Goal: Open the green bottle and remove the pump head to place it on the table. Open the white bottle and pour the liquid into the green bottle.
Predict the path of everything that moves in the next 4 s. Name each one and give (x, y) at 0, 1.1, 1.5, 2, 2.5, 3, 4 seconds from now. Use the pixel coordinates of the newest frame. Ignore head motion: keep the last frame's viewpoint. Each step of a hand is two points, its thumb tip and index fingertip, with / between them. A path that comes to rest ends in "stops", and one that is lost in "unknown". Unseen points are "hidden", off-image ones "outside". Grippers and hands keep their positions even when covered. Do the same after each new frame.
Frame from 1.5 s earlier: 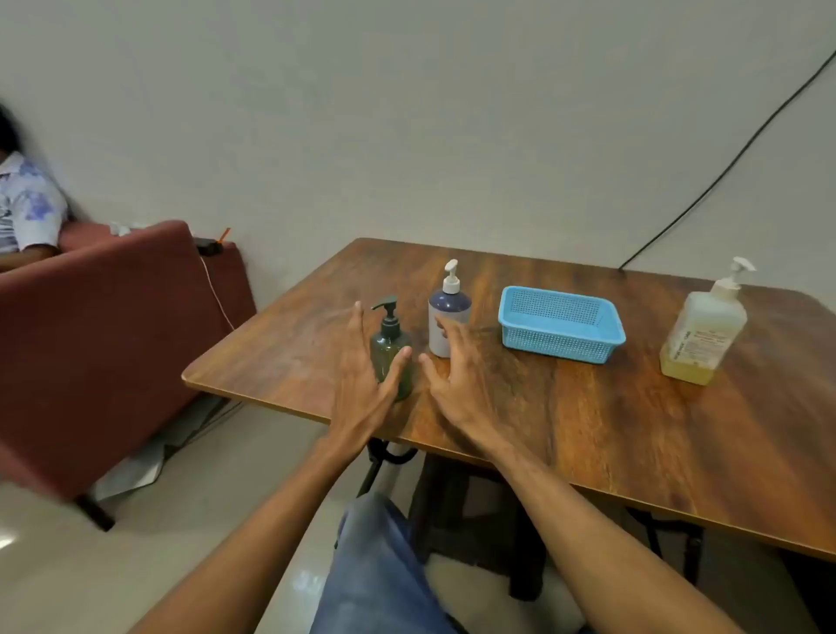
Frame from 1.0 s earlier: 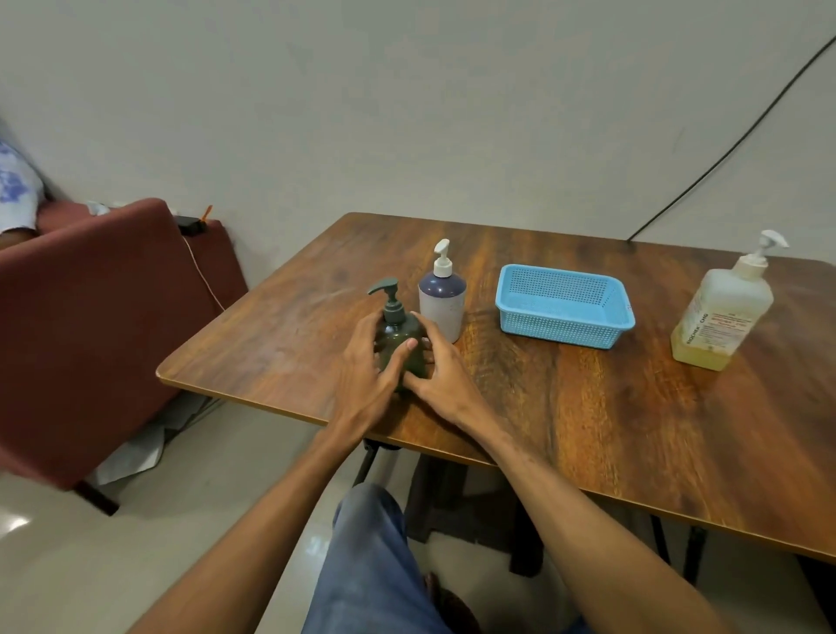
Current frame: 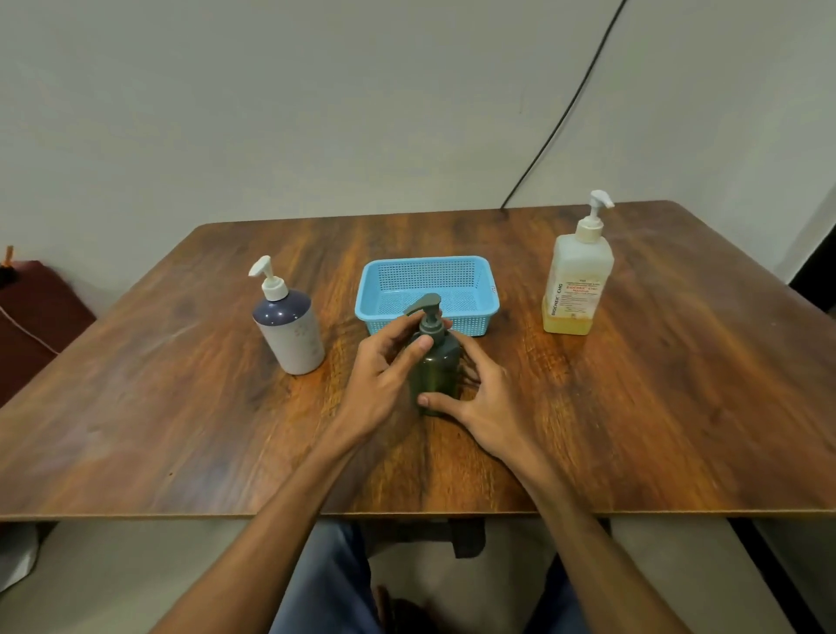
green pump head with yellow tube: (431, 318) (429, 311) (429, 310) (337, 242) (334, 367) (338, 399) (355, 402)
left hand: (424, 338)/(425, 309) (441, 333)/(427, 305) (436, 330)/(426, 300) (364, 262)/(331, 235) (352, 371)/(336, 352) (368, 403)/(348, 390) (465, 323)/(433, 279)
right hand: (420, 395)/(441, 327) (423, 396)/(446, 329) (423, 394)/(445, 329) (417, 395)/(441, 331) (416, 396)/(444, 328) (416, 398)/(444, 330) (545, 308)/(577, 287)

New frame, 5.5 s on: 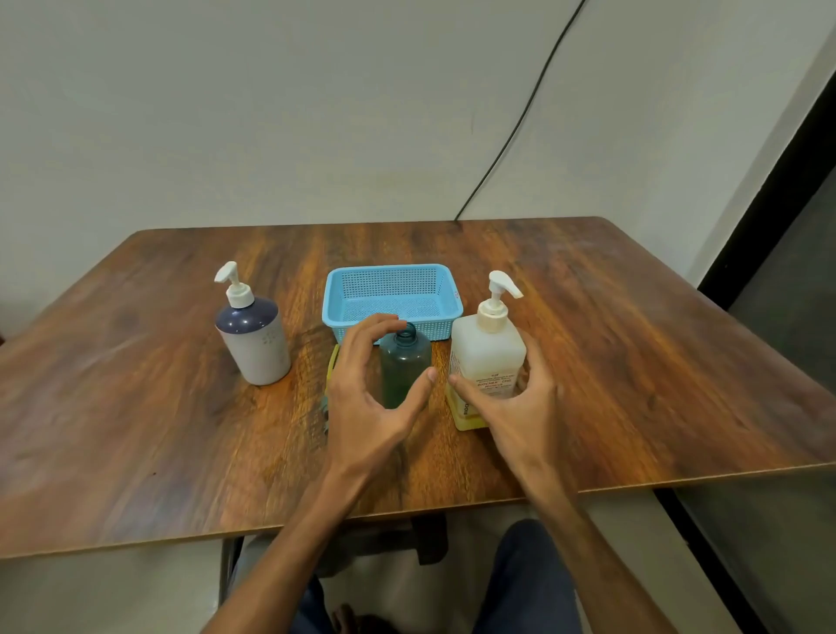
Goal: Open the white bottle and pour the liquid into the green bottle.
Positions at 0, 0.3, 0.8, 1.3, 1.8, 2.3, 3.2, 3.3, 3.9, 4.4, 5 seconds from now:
white pump head with tube: (494, 306) (494, 306) (492, 304) (493, 303) (493, 303) (493, 302) (492, 301) (493, 301) (494, 301) (525, 260) (634, 168)
left hand: (430, 365)/(402, 324) (441, 388)/(416, 346) (513, 379)/(453, 309) (503, 368)/(461, 311) (498, 369)/(457, 311) (496, 369)/(457, 311) (499, 368)/(459, 310) (499, 369)/(460, 311) (497, 369)/(458, 312) (499, 369)/(459, 310) (500, 368)/(462, 306)
right hand: (450, 376)/(505, 325) (478, 362)/(521, 310) (471, 315)/(493, 299) (476, 320)/(487, 284) (467, 321)/(492, 292) (468, 314)/(492, 304) (475, 314)/(488, 296) (479, 316)/(492, 288) (472, 311)/(493, 287) (513, 273)/(523, 245) (626, 167)/(637, 154)

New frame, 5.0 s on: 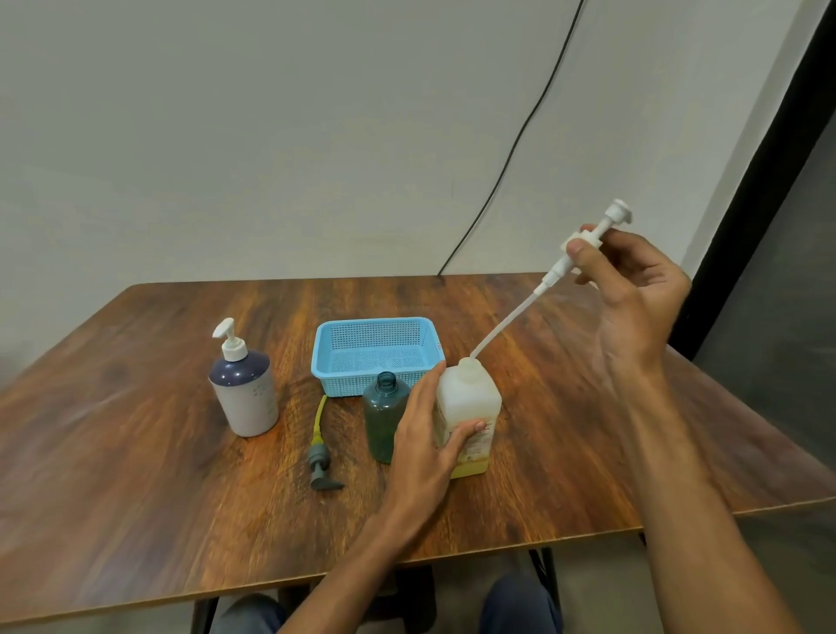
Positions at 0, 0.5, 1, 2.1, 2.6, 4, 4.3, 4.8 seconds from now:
green translucent bottle: (385, 417) (385, 417) (385, 417) (390, 417) (370, 409) stops
white rectangular labeled bottle: (468, 418) (467, 419) (469, 417) (465, 418) (453, 406) (438, 382) stops
white pump head with tube: (581, 244) (512, 352) (503, 406) (482, 398) stops
left hand: (479, 416)/(444, 359) (478, 419)/(441, 363) (480, 419)/(442, 361) (418, 433)/(367, 384) (393, 426)/(352, 378) (384, 428)/(348, 372) stops
right hand: (574, 244)/(584, 233) (497, 356)/(520, 332) (483, 410)/(494, 394) (429, 444)/(473, 373) (420, 433)/(460, 362) (440, 419)/(433, 333) (440, 415)/(432, 330) (447, 412)/(430, 330)

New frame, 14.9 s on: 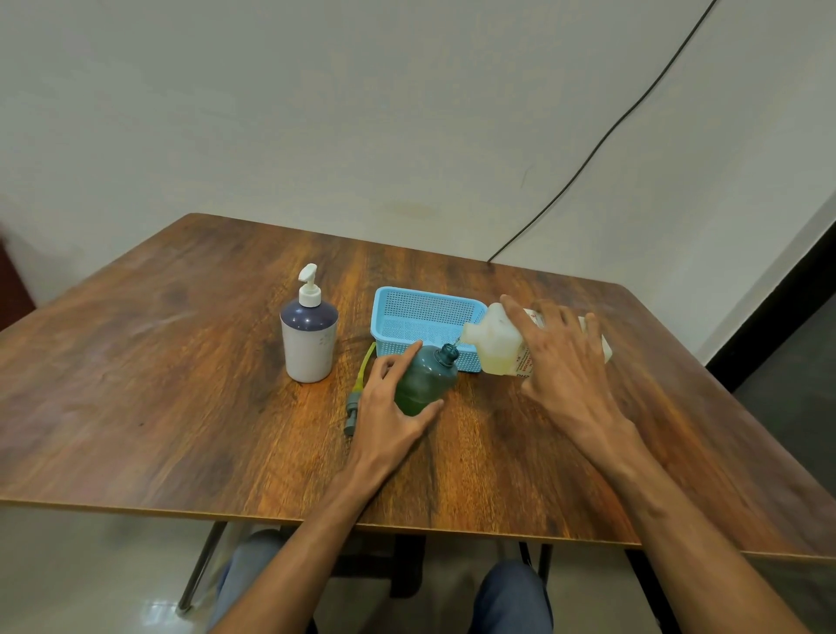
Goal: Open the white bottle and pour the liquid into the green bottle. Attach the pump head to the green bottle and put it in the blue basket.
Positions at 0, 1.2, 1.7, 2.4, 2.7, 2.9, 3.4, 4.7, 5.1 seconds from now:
green pump head with yellow tube: (353, 405) (353, 405) (353, 405) (353, 405) (353, 405) (353, 405) hidden (366, 338) (380, 259)
white rectangular labeled bottle: (517, 340) (515, 341) (515, 341) (505, 371) (507, 384) stops
left hand: (442, 401)/(416, 340) (441, 400)/(414, 341) (443, 401)/(415, 341) (446, 397)/(415, 347) (447, 397)/(413, 349) (449, 400)/(416, 349) (434, 399)/(390, 337) (367, 355)/(372, 332) (381, 267)/(386, 251)
right hand: (522, 380)/(511, 293) (518, 382)/(508, 296) (521, 382)/(508, 295) (481, 406)/(500, 327) (473, 404)/(519, 345) (468, 403)/(520, 349) (475, 415)/(552, 363) (393, 399)/(440, 358) (389, 402)/(435, 359)

